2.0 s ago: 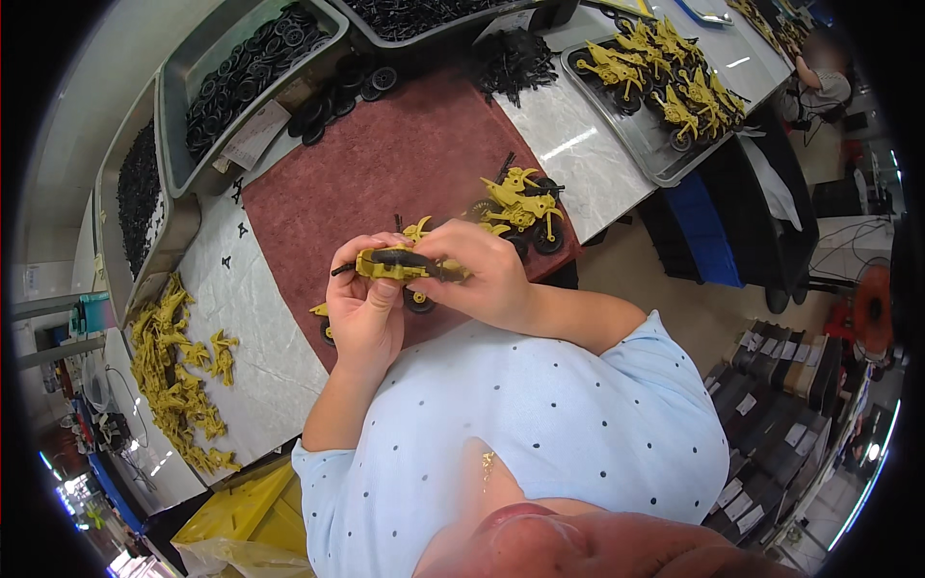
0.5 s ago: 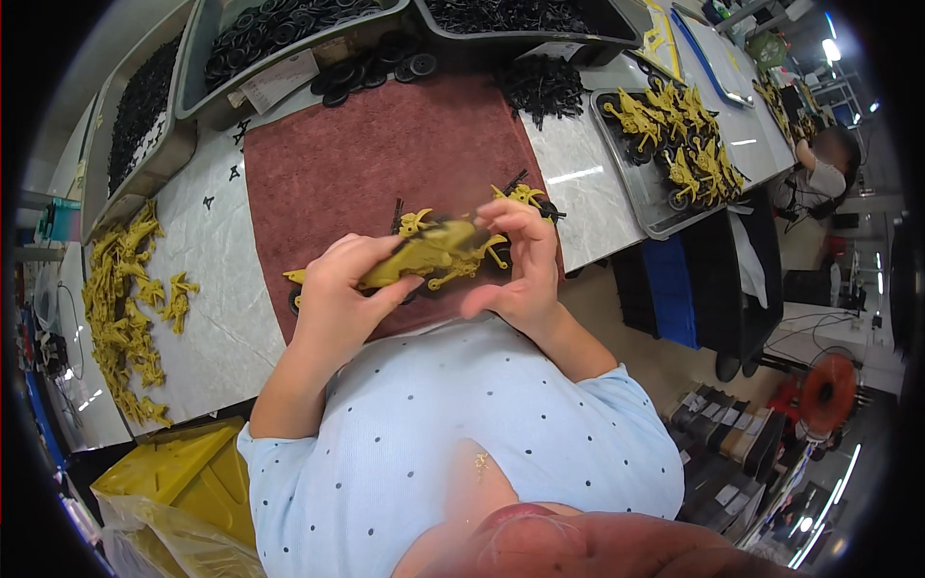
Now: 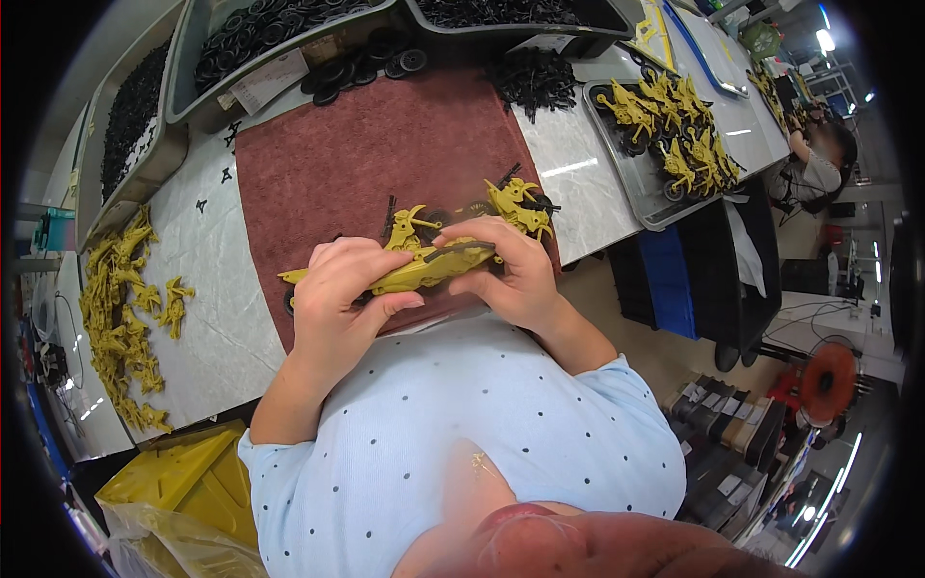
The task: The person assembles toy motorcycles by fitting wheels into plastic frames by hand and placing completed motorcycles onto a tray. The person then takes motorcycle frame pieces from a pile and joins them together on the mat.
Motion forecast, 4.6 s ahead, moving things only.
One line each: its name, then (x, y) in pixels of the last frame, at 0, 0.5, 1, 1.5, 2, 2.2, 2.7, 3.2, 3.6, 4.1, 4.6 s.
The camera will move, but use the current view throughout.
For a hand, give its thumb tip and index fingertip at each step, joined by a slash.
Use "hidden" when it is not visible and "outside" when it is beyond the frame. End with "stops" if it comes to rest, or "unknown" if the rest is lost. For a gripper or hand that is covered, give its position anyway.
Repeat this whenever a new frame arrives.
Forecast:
yellow toy motorcycle: (431, 266) (429, 264) (407, 245) (418, 255) (418, 252) (416, 250) (409, 243) (411, 240) (414, 242) (426, 279) (420, 293)
left hand: (420, 301)/(404, 257) (412, 288)/(400, 255) (382, 237)/(407, 247) (394, 266)/(416, 248) (396, 261)/(423, 250) (395, 254)/(421, 247) (379, 241)/(418, 244) (385, 237)/(419, 246) (386, 241)/(418, 253) (393, 276)/(429, 295) (387, 303)/(407, 265)
right hand: (448, 283)/(447, 235) (447, 270)/(445, 233) (448, 285)/(461, 241) (430, 303)/(436, 284) (433, 289)/(442, 274) (433, 285)/(438, 270) (417, 295)/(410, 281) (419, 282)/(419, 265) (438, 289)/(420, 271) (432, 280)/(433, 217) (445, 286)/(434, 270)

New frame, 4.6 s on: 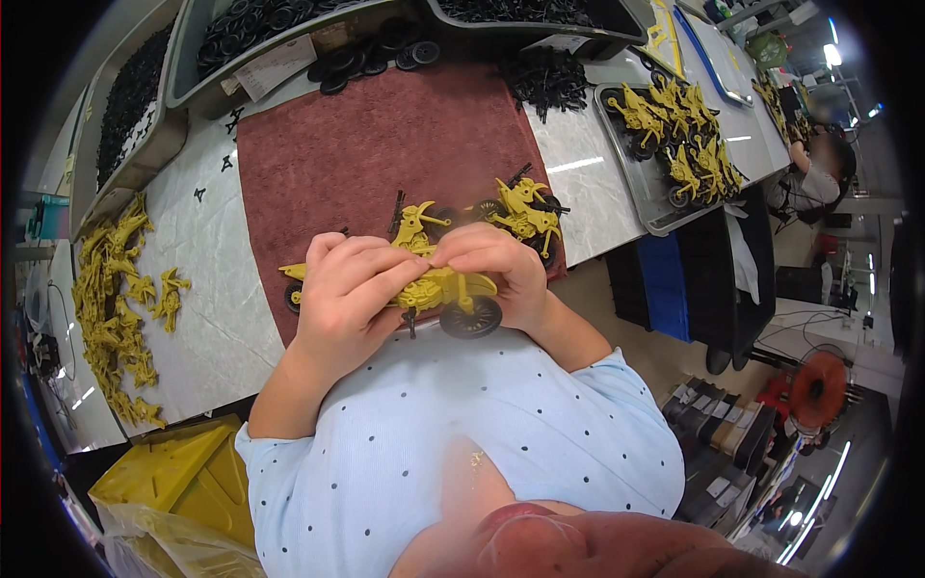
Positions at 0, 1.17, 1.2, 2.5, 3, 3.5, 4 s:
yellow toy motorcycle: (431, 292) (435, 289) (435, 290) (341, 188) (322, 201) (325, 194) (313, 198)
left hand: (394, 301)/(419, 264) (415, 315)/(416, 271) (414, 315)/(417, 273) (310, 209)/(320, 182) (302, 228)/(301, 186) (308, 216)/(314, 192) (294, 217)/(299, 192)
right hand: (454, 285)/(447, 269) (443, 315)/(440, 267) (442, 314)/(440, 266) (570, 502)/(680, 513) (527, 533)/(620, 552) (592, 318)/(633, 303) (545, 228)/(556, 199)

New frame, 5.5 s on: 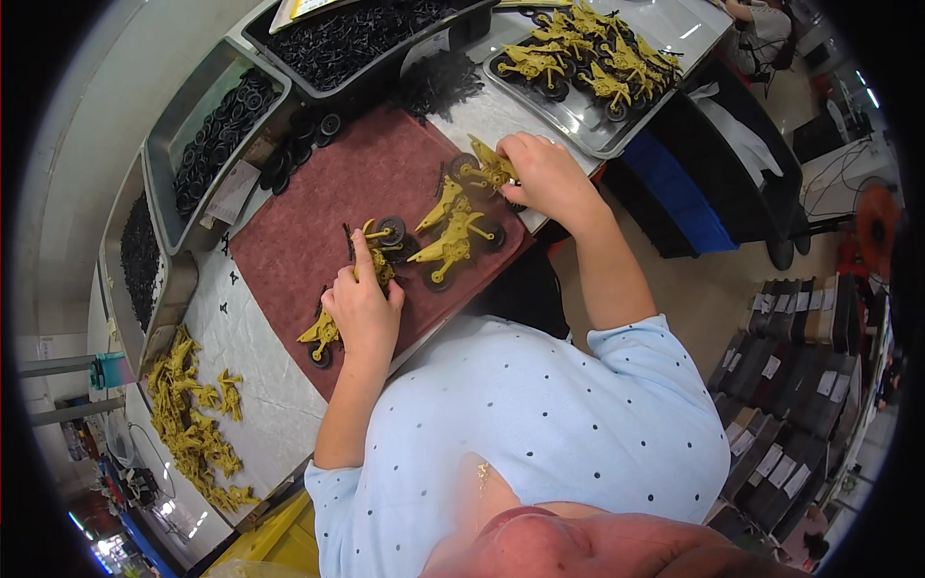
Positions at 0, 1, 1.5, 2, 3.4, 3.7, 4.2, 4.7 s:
yellow toy motorcycle: (376, 267) (307, 218) (295, 194) (305, 214) hidden hidden hidden hidden
yellow toy motorcycle: (379, 249) (329, 216) (321, 190) (329, 209) hidden hidden hidden hidden
pair of yellow toy motorcycles: (484, 171) (455, 198) (452, 199) (454, 192) (601, 91) (601, 91) (608, 87) (607, 83)
left hand: (387, 287)/(356, 233) (337, 248)/(288, 193) (328, 225)/(275, 171) (336, 243)/(281, 188) (554, 112)/(610, 122) (547, 124)/(602, 104) (561, 124)/(590, 99) (556, 119)/(581, 90)
right hand: (511, 187)/(507, 154) (454, 257)/(446, 241) (452, 267)/(440, 253) (455, 255)/(441, 244) (609, 115)/(612, 82) (601, 114)/(609, 80) (613, 104)/(637, 85) (588, 135)/(615, 109)

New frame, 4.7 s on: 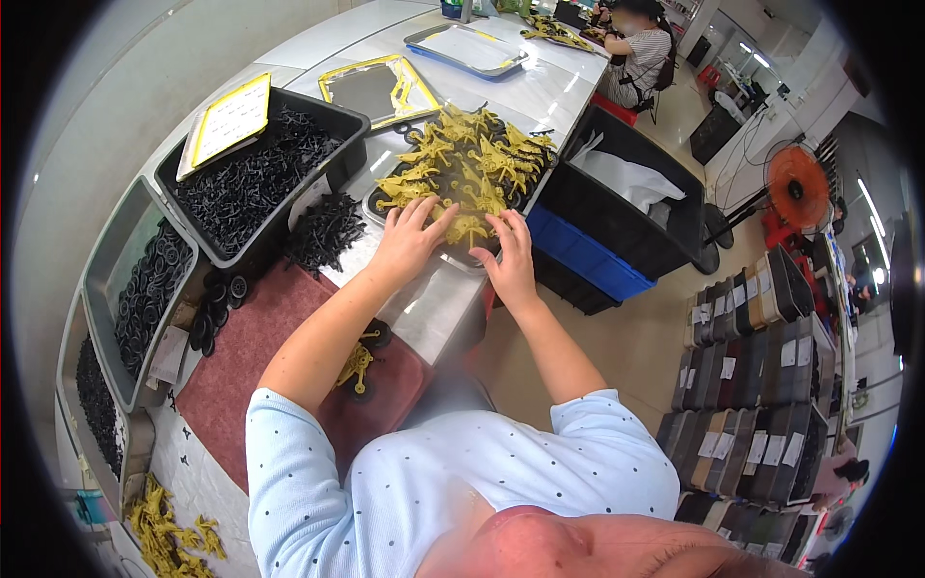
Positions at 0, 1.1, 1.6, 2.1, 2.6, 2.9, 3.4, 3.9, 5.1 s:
yellow toy motorcycle: (284, 459) (284, 459) (279, 467) (281, 487) (248, 462) (246, 473) (302, 291) hidden hidden
yellow toy motorcycle: (358, 363) (358, 363) (360, 367) (279, 474) (251, 450) (251, 461) (314, 281) hidden hidden
left hand: (439, 241)/(455, 207) (314, 294)/(320, 262) (288, 495)/(256, 465) (232, 481)/(216, 469) (238, 488)/(226, 474) (243, 486)/(231, 473) (241, 474)/(235, 461) (237, 461)/(233, 451) (235, 457)/(230, 447)
right hand: (470, 250)/(491, 216) (428, 325)/(421, 301) (377, 362)/(348, 355) (299, 462)/(272, 459) (264, 470)/(251, 457) (265, 480)/(252, 468) (341, 312)/(317, 277) (473, 186)/(475, 161) (461, 204)/(466, 173)

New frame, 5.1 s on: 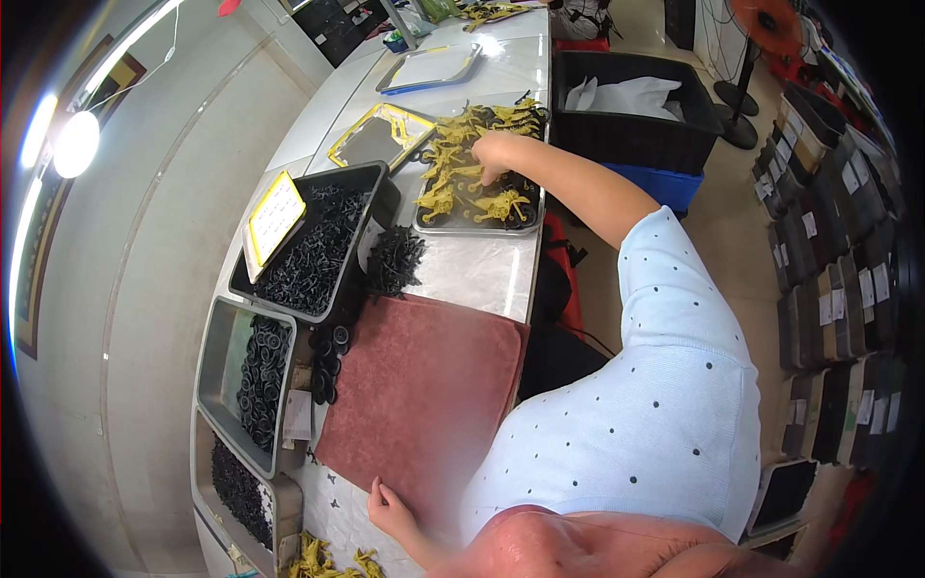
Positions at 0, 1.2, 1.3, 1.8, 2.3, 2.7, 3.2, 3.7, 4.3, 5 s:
pile of yellow frame pieces: (325, 561) (325, 561) (325, 561) outside outside outside outside outside (342, 577) (342, 577)
left hand: (381, 486)/(375, 478) (401, 497)/(364, 490) (404, 499)/(372, 492) outside outside outside (331, 571)/outside outside (355, 501)/(337, 510) (413, 458)/(357, 446)
right hand: (492, 188)/(482, 163) (452, 421)/(420, 402) (461, 426)/(432, 413) (462, 420)/(439, 409) (458, 418)/(437, 407) (459, 418)/(438, 408) (458, 419)/(439, 409) (462, 416)/(439, 410) (459, 418)/(440, 409) (407, 447)/(382, 444)

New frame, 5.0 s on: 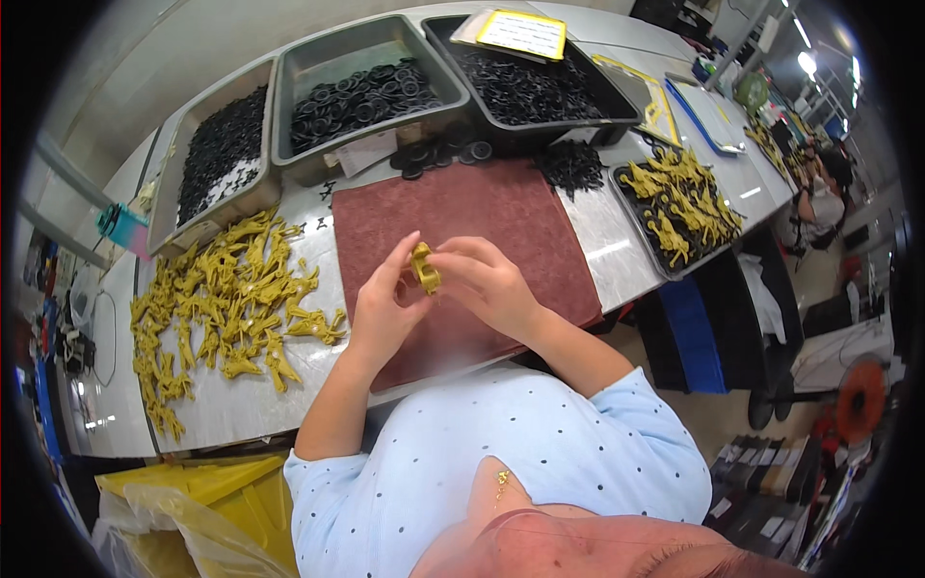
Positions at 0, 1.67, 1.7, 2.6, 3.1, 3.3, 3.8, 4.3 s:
yellow motorcycle frame piece: (429, 273) (389, 267) (388, 267) (409, 205) (373, 240) stops
yellow motorcycle frame piece: (421, 262) (387, 258) (386, 258) (350, 259) (383, 256) (429, 262) (620, 222) hidden
left hand: (432, 295)/(412, 233) (392, 271)/(383, 245) (392, 269)/(383, 245) (336, 268)/(325, 240) (378, 269)/(352, 236) (425, 282)/(411, 240) (305, 289)/(306, 271) (319, 282)/(312, 260)
right hand: (449, 284)/(442, 258) (399, 272)/(401, 259) (400, 271)/(401, 258) (440, 196)/(448, 194) (418, 244)/(417, 232) (437, 276)/(428, 247) (608, 232)/(634, 218) (575, 214)/(593, 188)

